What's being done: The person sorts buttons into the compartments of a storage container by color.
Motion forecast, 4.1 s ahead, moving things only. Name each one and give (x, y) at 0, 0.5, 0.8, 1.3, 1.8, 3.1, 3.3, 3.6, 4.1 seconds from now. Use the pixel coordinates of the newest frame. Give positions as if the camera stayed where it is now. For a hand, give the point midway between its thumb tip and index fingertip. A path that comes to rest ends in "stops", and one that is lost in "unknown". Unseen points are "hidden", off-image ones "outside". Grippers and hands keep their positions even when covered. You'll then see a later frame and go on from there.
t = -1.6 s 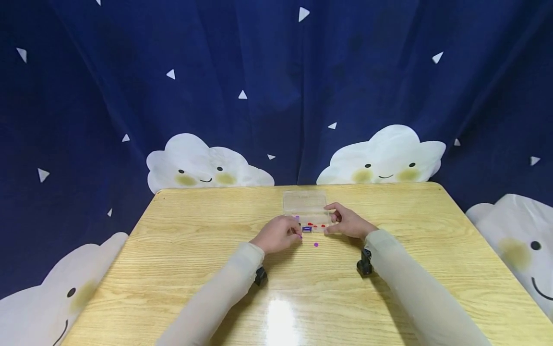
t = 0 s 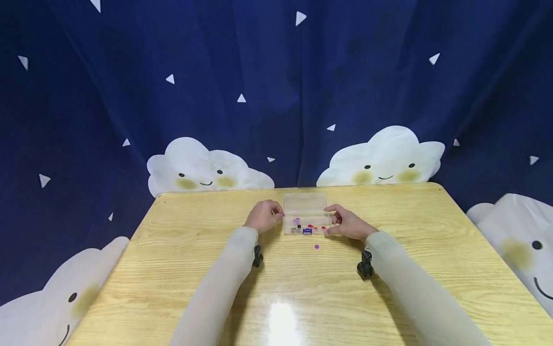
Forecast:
small purple button: (283, 214) (288, 212) (295, 214) (296, 216) hidden hidden hidden hidden hidden
left hand: (285, 216) (289, 212) (295, 214) (295, 215) (296, 215) (310, 244) (312, 247) (315, 247) (318, 248)

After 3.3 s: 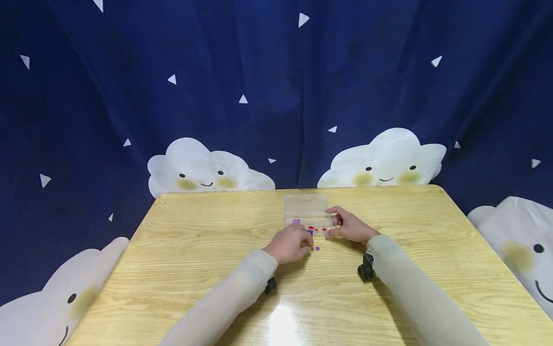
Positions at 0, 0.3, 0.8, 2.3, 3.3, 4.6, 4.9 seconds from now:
small purple button: (317, 248) (317, 248) (317, 249) (316, 249) (295, 231) (291, 217) (293, 213)
left hand: (313, 249) (317, 249) (319, 249) (317, 250) (297, 230) (292, 217) (295, 212)

